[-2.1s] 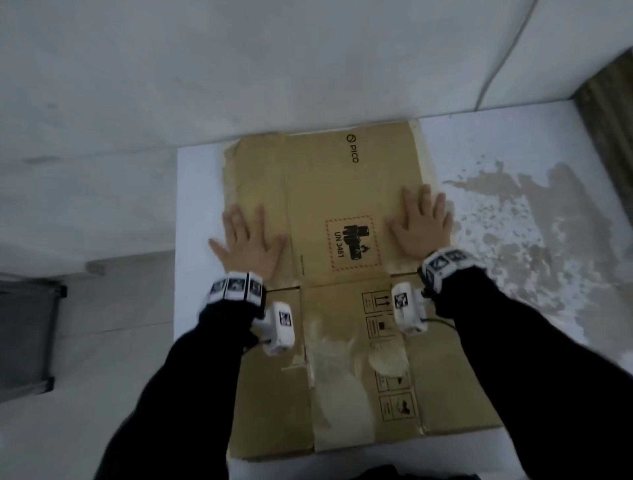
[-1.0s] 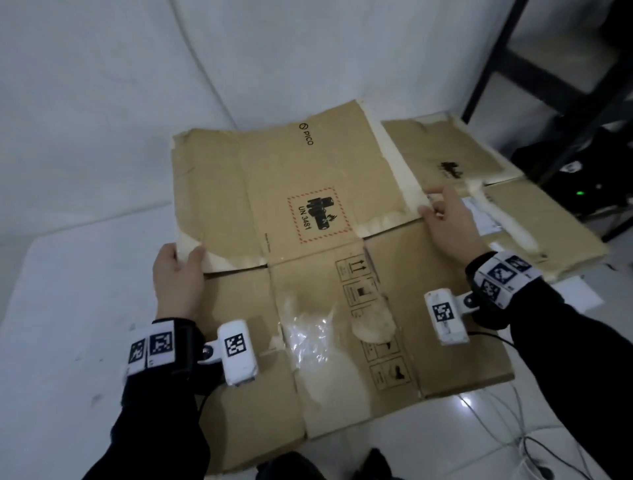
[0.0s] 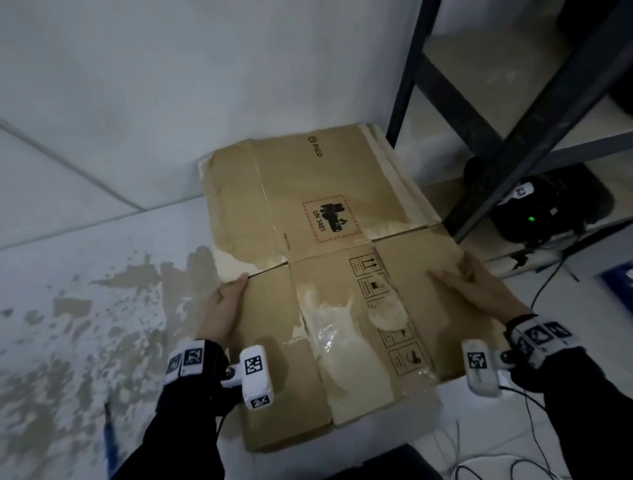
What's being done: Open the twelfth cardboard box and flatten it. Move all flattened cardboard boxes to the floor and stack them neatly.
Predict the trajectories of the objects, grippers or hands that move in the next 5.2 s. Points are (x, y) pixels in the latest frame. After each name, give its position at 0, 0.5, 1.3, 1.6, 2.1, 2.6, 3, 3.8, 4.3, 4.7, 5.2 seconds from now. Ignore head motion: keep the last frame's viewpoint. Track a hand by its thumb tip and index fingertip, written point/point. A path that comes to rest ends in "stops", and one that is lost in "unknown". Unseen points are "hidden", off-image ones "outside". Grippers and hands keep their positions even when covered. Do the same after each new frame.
flattened PICO cardboard box: (331, 252) (348, 244) (336, 263) (338, 262) (349, 303) (388, 375) outside outside outside outside outside
stack of flattened cardboard boxes: (445, 183) (445, 183) (344, 280) (342, 276) (355, 316) (401, 401) outside outside outside outside outside
left hand: (247, 269)/(244, 286) (270, 261)/(263, 287) (234, 266)/(253, 297) (228, 261)/(257, 281) (246, 309)/(261, 321) (226, 450)/(250, 426) outside unknown
right hand: (433, 269)/(460, 255) (437, 256)/(443, 272) (424, 232)/(423, 259) (427, 235)/(428, 252) (435, 270)/(425, 289) (519, 307)/(481, 312) (388, 349)/(371, 351) outside outside outside outside

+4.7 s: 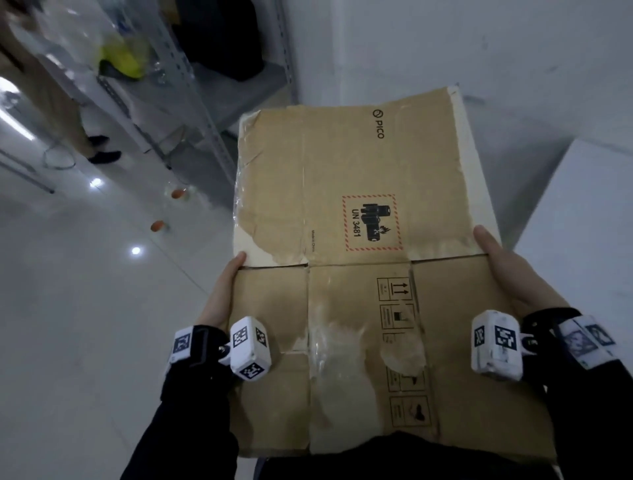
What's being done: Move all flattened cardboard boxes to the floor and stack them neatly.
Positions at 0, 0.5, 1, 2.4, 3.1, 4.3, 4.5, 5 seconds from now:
flattened PICO cardboard box: (360, 263) (275, 226) (303, 270) (342, 276) (351, 258) (348, 260) (344, 262) (355, 259)
stack of flattened cardboard boxes: (360, 273) (272, 233) (300, 275) (340, 280) (349, 263) (346, 265) (342, 266) (352, 265)
left hand: (250, 252)/(270, 268) (211, 186)/(225, 208) (269, 237)/(270, 247) (301, 286)/(295, 291) (312, 299)/(324, 274) (305, 269)/(303, 267) (312, 290)/(313, 266) (312, 282)/(323, 277)
right hand: (477, 227)/(465, 250) (355, 239)/(361, 265) (356, 295)/(356, 314) (361, 327)/(359, 337) (342, 312)/(363, 295) (354, 309)/(368, 317) (336, 314)/(355, 296) (350, 314)/(353, 299)

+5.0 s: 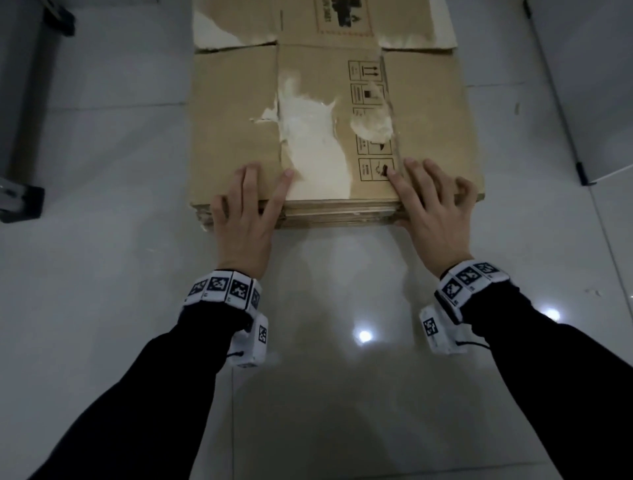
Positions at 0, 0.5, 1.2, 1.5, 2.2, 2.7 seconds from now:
left hand: (255, 214)/(283, 168) (192, 219)/(189, 214) (225, 169)/(213, 185) (221, 167)/(214, 183) (224, 171)/(167, 134) (294, 213)/(271, 164)
right hand: (401, 213)/(399, 167) (442, 197)/(455, 209) (463, 151)/(455, 172) (446, 161)/(447, 176) (424, 169)/(473, 116) (376, 195)/(385, 154)

